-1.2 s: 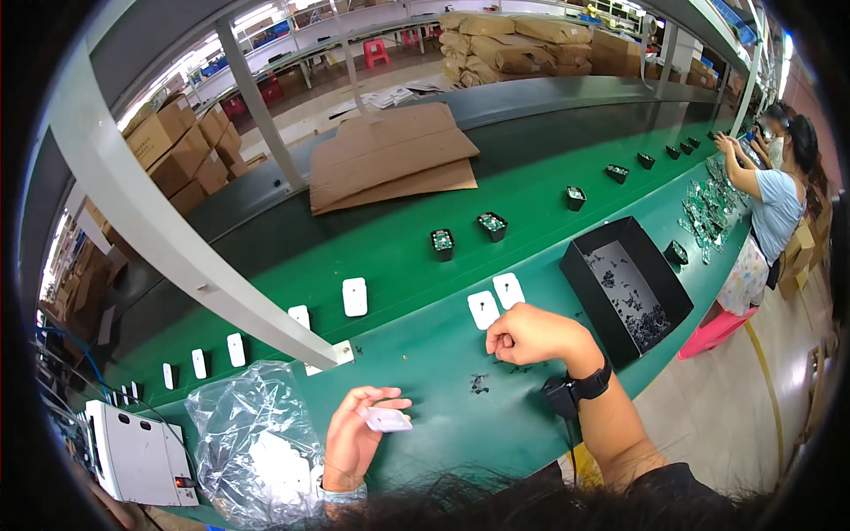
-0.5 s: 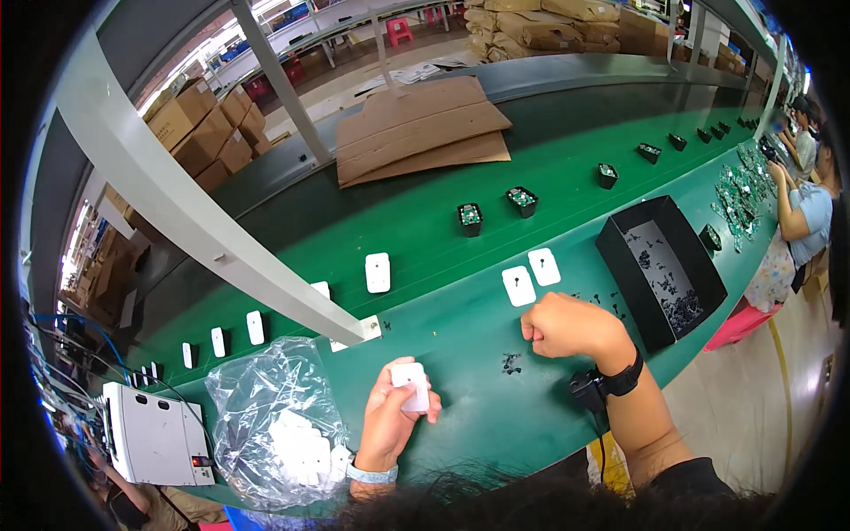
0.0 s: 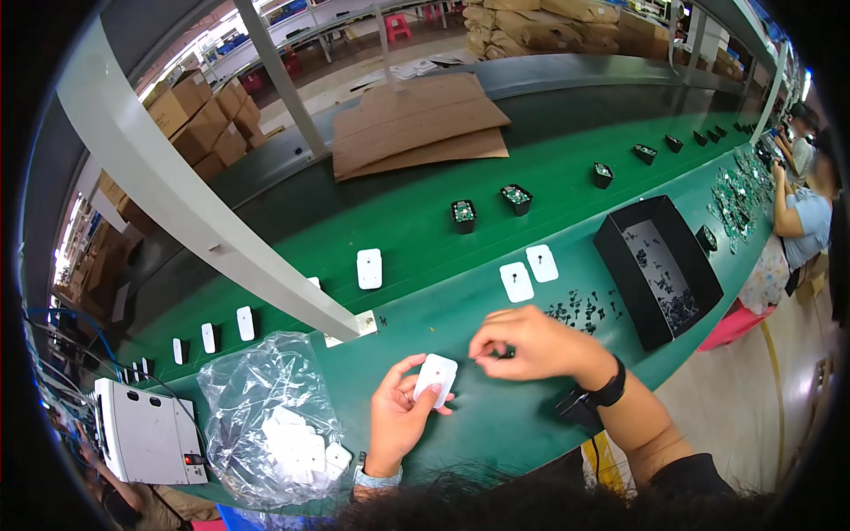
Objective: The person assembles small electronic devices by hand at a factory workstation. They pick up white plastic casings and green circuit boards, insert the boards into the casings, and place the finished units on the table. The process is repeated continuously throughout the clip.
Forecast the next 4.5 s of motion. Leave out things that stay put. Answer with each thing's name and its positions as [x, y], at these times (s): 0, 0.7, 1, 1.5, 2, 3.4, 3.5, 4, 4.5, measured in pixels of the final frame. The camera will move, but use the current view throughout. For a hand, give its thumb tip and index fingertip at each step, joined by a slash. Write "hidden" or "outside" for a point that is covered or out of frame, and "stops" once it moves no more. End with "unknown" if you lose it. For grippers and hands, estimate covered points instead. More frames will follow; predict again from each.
white plastic cover: [436, 380] [437, 377] [443, 379] [443, 387] [420, 380] [417, 358] [414, 357] [381, 320] [377, 258]
black casing with circuit board: [462, 215] [462, 215] [462, 215] [462, 215] [462, 215] [436, 363] [433, 362] [412, 306] hidden
left hand: [438, 386]/[425, 356] [447, 391]/[437, 365] [443, 391]/[440, 368] [440, 393]/[444, 380] [425, 378]/[424, 370] [417, 381]/[415, 359] [419, 381]/[415, 358] [402, 366]/[370, 349] [349, 380]/[340, 369]
right hand: [489, 365]/[485, 354] [455, 378]/[454, 366] [454, 374]/[451, 351] [460, 389]/[452, 367] [452, 317]/[454, 294] [435, 358]/[435, 341] [434, 358]/[434, 342] [399, 311]/[400, 291] [421, 243]/[416, 224]

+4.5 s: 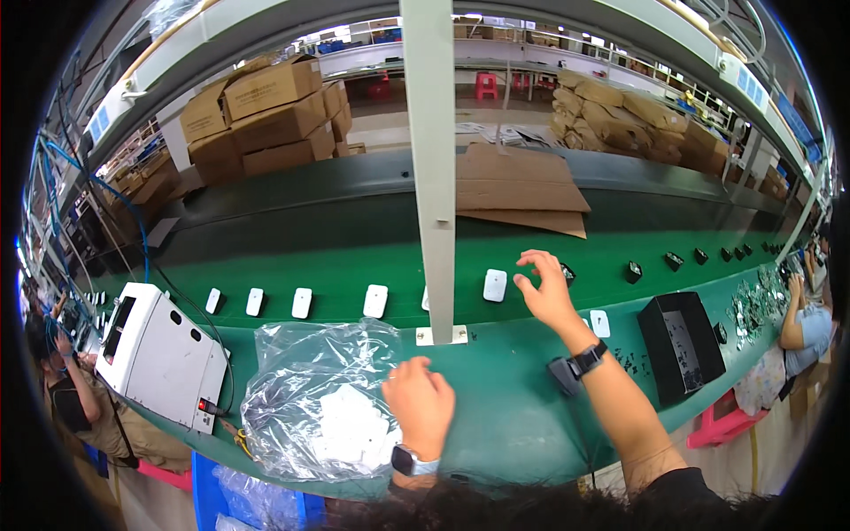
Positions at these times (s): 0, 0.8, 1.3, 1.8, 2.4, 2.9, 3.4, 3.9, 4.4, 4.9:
white plastic cover: hidden [364, 416] [386, 420] [520, 383] [526, 379] [526, 377] [520, 386] [489, 352] [483, 345] [508, 362]
black casing with circuit board: [567, 275] [567, 275] [567, 275] [567, 275] [567, 275] [567, 275] [567, 275] [542, 283] [538, 356] [541, 357]
left hand: [434, 375]/[429, 364] [360, 430]/[351, 412] [375, 425]/[381, 419] [515, 389]/[515, 372] [529, 392]/[523, 367] [526, 389]/[523, 371] [521, 390]/[522, 382] [487, 355]/[492, 348] [467, 351]/[484, 341] [502, 375]/[504, 360]
right hand: [522, 284]/[524, 268] [575, 381]/[568, 382] [574, 382]/[573, 379] [550, 379]/[550, 375] [540, 382]/[547, 374] [540, 378]/[545, 370] [532, 390]/[527, 379] [532, 292]/[537, 272] [536, 353]/[533, 334] [527, 365]/[523, 346]

